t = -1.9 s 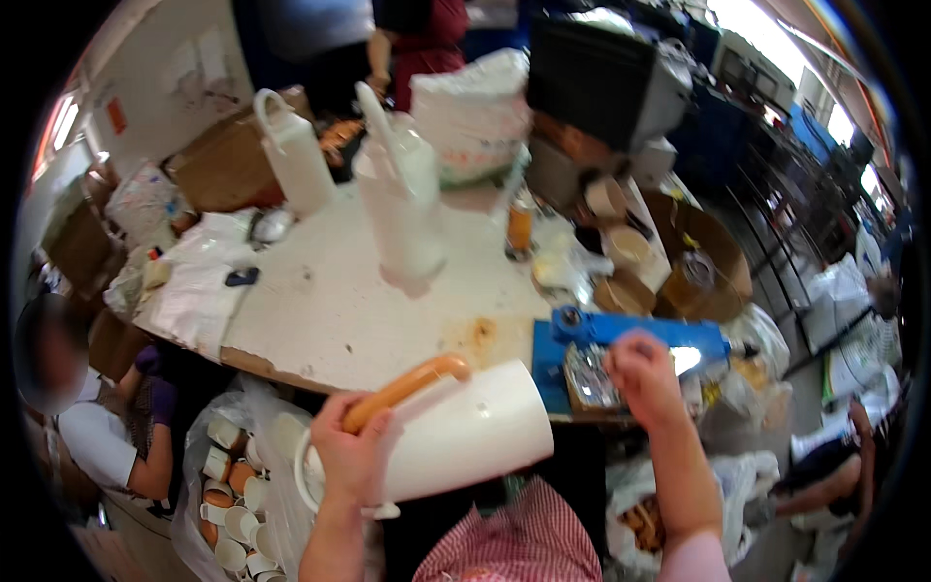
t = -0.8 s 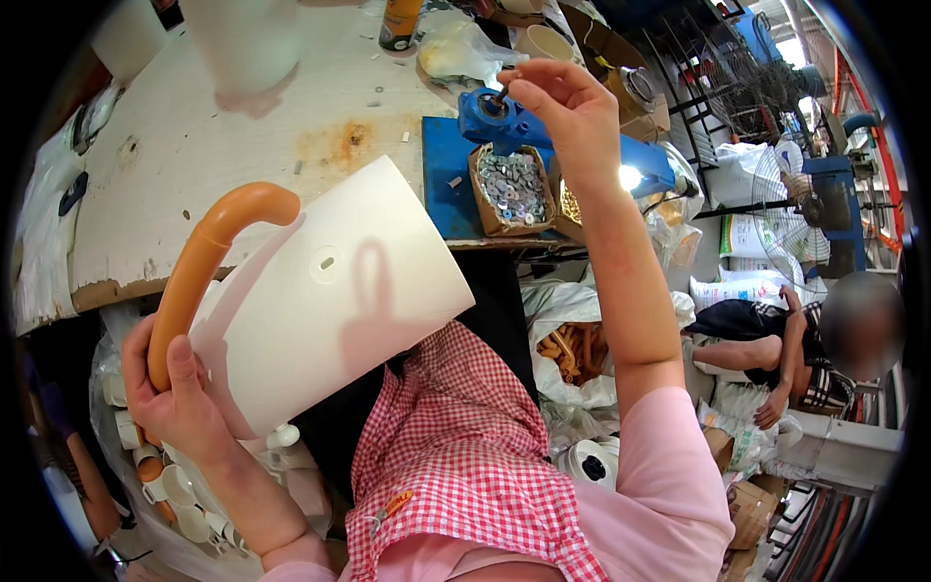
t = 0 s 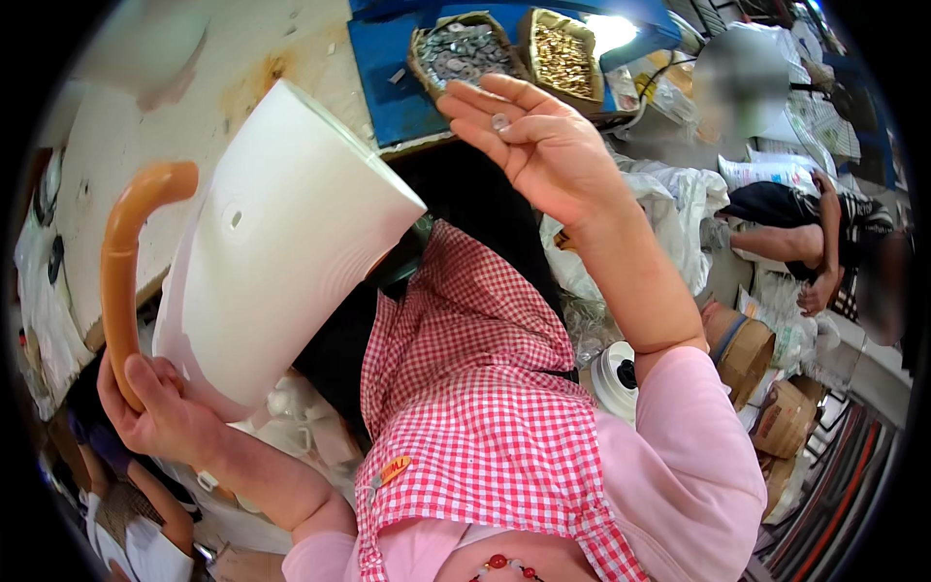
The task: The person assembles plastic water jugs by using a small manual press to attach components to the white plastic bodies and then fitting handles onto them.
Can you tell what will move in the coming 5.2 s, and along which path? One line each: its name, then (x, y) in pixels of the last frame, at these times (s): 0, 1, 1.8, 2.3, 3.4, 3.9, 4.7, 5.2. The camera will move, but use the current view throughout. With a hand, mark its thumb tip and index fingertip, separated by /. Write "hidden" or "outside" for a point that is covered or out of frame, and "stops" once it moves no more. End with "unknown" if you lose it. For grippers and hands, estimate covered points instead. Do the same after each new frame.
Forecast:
white plastic jug with orange handle: (276, 255) (275, 254) (264, 269) (217, 238) (306, 22) (289, 42) (296, 50) (302, 42)
small metal washer: (500, 124) hidden outside outside hidden hidden hidden hidden
left hand: (122, 350)/(119, 341) (152, 331)/(139, 328) (161, 370)/(149, 361) (100, 359)/(89, 350) outside outside outside outside
right hand: (502, 125)/(480, 80) (482, 161)/(461, 160) outside (344, 89)/(326, 89) outside outside outside outside

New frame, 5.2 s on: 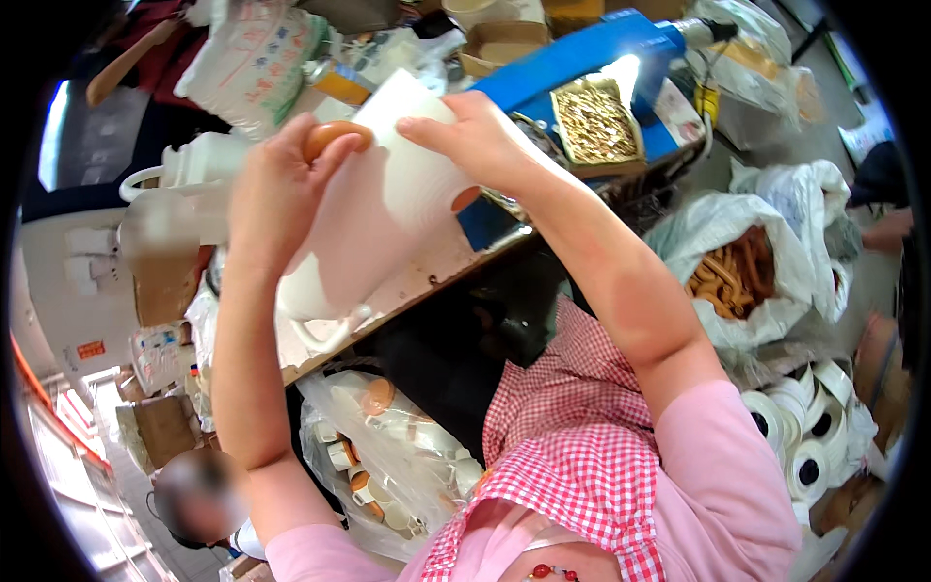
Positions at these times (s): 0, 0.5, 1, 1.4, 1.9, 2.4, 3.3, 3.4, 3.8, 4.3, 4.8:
white plastic jug with orange handle: (371, 204) (336, 243) (497, 460) (463, 444) (460, 401) (543, 363) (520, 376) (518, 379) (498, 373) (247, 385) (202, 339)
round white jug base: hidden hidden hidden hidden (667, 280) (598, 245) (619, 275) (616, 280) (590, 237) (289, 320) (253, 324)
left hand: (348, 139)/(318, 149) (278, 172)/(284, 154) (509, 397)/(495, 371) (484, 413)/(471, 379) (493, 409)/(469, 375) (517, 423)/(497, 390) (517, 437)/(507, 409) (522, 439)/(512, 410) (528, 430)/(509, 409) (228, 419)/(217, 407) (239, 340)/(235, 327)
right hand: (396, 127)/(406, 137) (531, 172)/(554, 158) (743, 391)/(744, 373) (774, 305)/(789, 272) (664, 323)/(665, 288) (632, 330)/(616, 245) (635, 339)/(634, 272) (629, 338)/(632, 276) (613, 234)/(601, 224) (655, 184)/(596, 198) (605, 229)/(578, 239)

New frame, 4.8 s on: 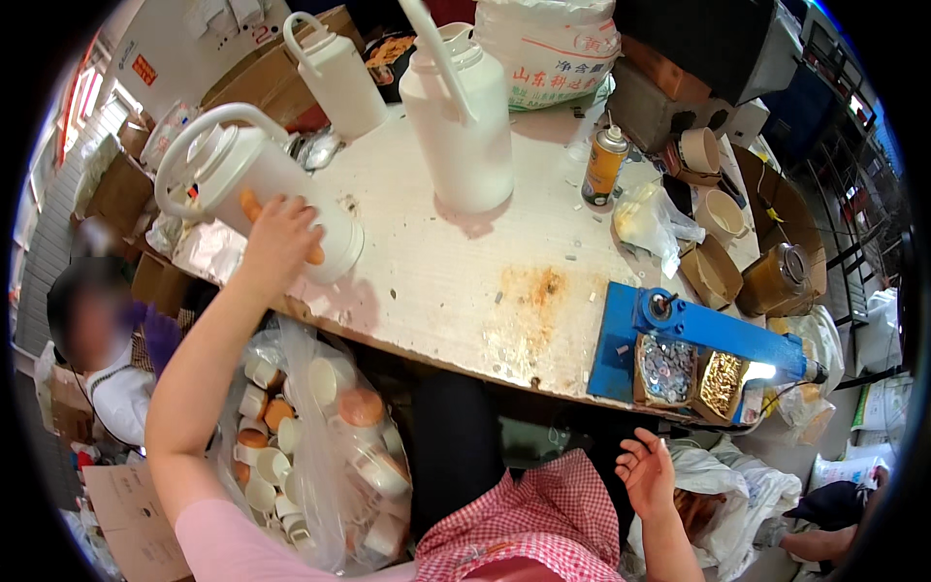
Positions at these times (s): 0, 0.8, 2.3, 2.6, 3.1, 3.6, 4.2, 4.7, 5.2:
white plastic jug with orange handle: (269, 196) (87, 320) hidden hidden hidden hidden hidden hidden hidden
white plastic jug body: (460, 124) (449, 395) (532, 477) (534, 476) (532, 477) (532, 477) (533, 474) (511, 473) (468, 313)
small metal washer: hidden hidden hidden hidden hidden (672, 363) (678, 282) (669, 286) (669, 286)
left hand: (304, 242)/(315, 227) (266, 396)/(241, 359) (456, 443)/(449, 408) (459, 441)/(453, 407) (455, 434)/(451, 402) (455, 434)/(449, 401) (457, 433)/(451, 398) (425, 437)/(419, 398) (297, 318)/(312, 298)
right hand: (663, 440)/(639, 431) (576, 455)/(569, 450) (687, 283)/(682, 275) (682, 281)/(675, 269) (659, 367)/(657, 361) (675, 373)/(674, 365) (689, 286)/(692, 287) (693, 346)/(698, 341) (611, 358)/(612, 309)

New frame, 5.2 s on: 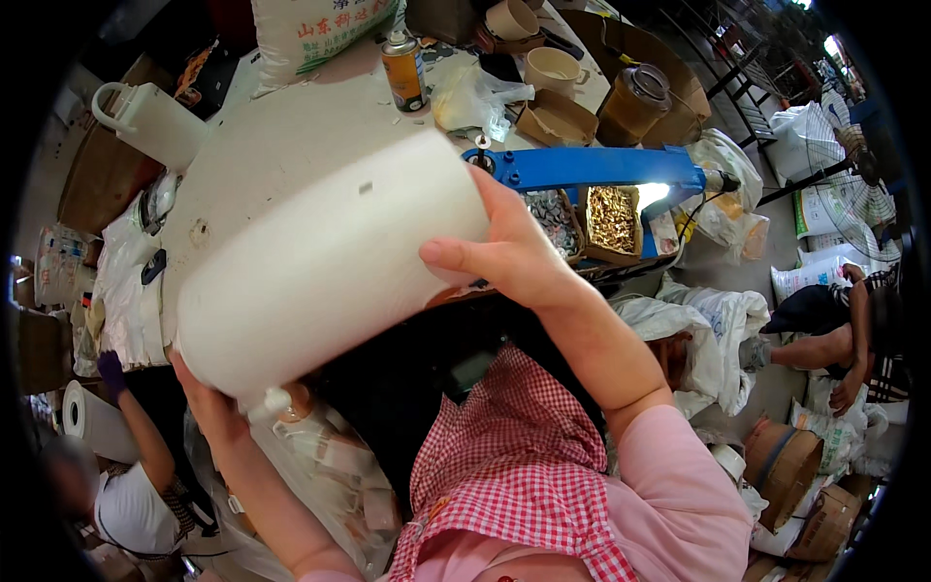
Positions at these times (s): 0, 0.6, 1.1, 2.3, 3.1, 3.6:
white plastic jug body: (332, 265) (521, 179) (527, 179) (504, 166) (497, 151) (534, 183)
curved orange handle: hidden hidden hidden hidden (696, 363) (690, 207)
left hand: (184, 348)/(193, 324) (353, 184)/(364, 170) (370, 182)/(375, 168) (412, 124)/(408, 98) (405, 120)/(406, 97) (507, 161)/(475, 117)
right hand: (426, 234)/(417, 188) (650, 183)/(650, 157) (660, 189)/(659, 159) (638, 372)/(640, 372) (683, 359)/(689, 358) (666, 166)/(653, 135)

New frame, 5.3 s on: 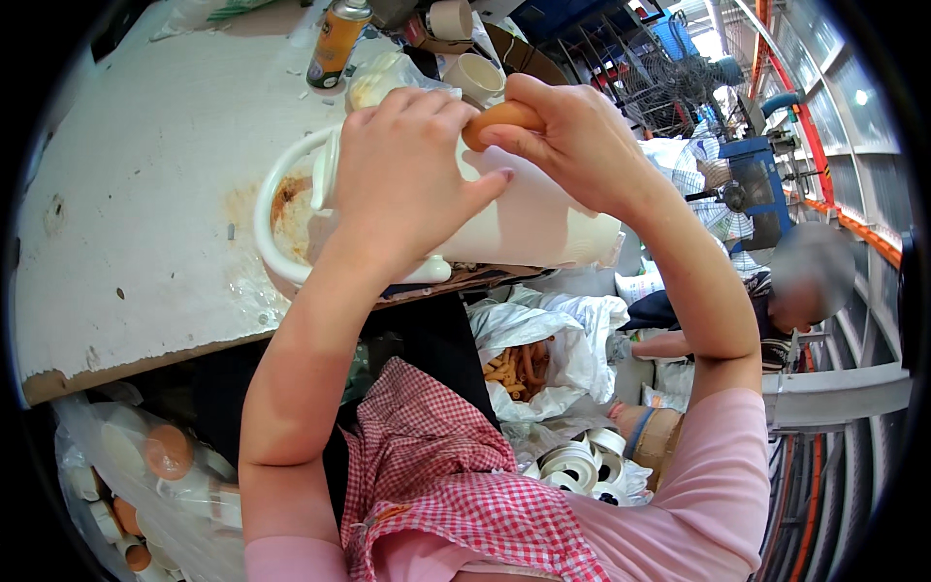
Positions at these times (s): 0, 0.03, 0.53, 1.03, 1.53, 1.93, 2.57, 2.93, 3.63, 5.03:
white plastic jug body: (480, 204) (484, 202) (508, 190) (500, 194) (191, 346) (265, 367) (284, 380) (280, 365) (275, 396) (277, 365)
curved orange handle: (516, 119) (516, 119) (546, 120) (522, 65) (74, 246) (154, 301) (176, 324) (159, 304) (204, 343) (168, 326)
small metal washer: hidden hidden hidden hidden hidden hidden hidden hidden (439, 224) (462, 140)
left hand: (487, 170)/(466, 111) (487, 170)/(467, 111) (499, 160)/(476, 117) (503, 55)/(449, 50) unknown
right hand: (485, 135)/(515, 125) (486, 133)/(516, 124) (613, 184)/(606, 185) (595, 203)/(584, 197) (496, 226)/(493, 227) (526, 202)/(520, 202) (452, 140)/(454, 137) (461, 215)/(456, 212) (442, 232)/(446, 229) (466, 149)/(474, 145)

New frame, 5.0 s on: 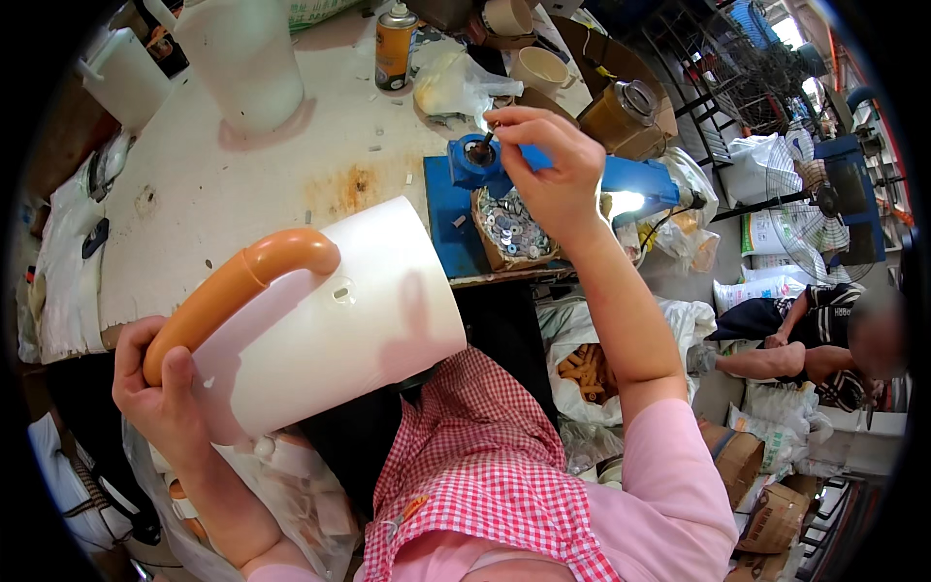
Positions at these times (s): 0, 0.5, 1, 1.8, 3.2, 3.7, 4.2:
white plastic jug body: (323, 320) (320, 277) (442, 162) (420, 183) (439, 183) (441, 180) (415, 190)
curved orange handle: (236, 279) (218, 222) (376, 70) (393, 71) (456, 88) (449, 102) (346, 94)
left hand: (175, 345)/(168, 334) (159, 297)/(143, 284) (331, 89)/(292, 85) (462, 74)/(434, 70) (480, 111)/(445, 91) (468, 121)/(438, 98) (421, 80)/(403, 78)
right hand: (506, 135)/(509, 130) (487, 223)/(459, 209) (554, 168)/(510, 159) (532, 144)/(493, 149) (522, 138)/(483, 139) (525, 142)/(485, 141) (512, 149)/(500, 149)

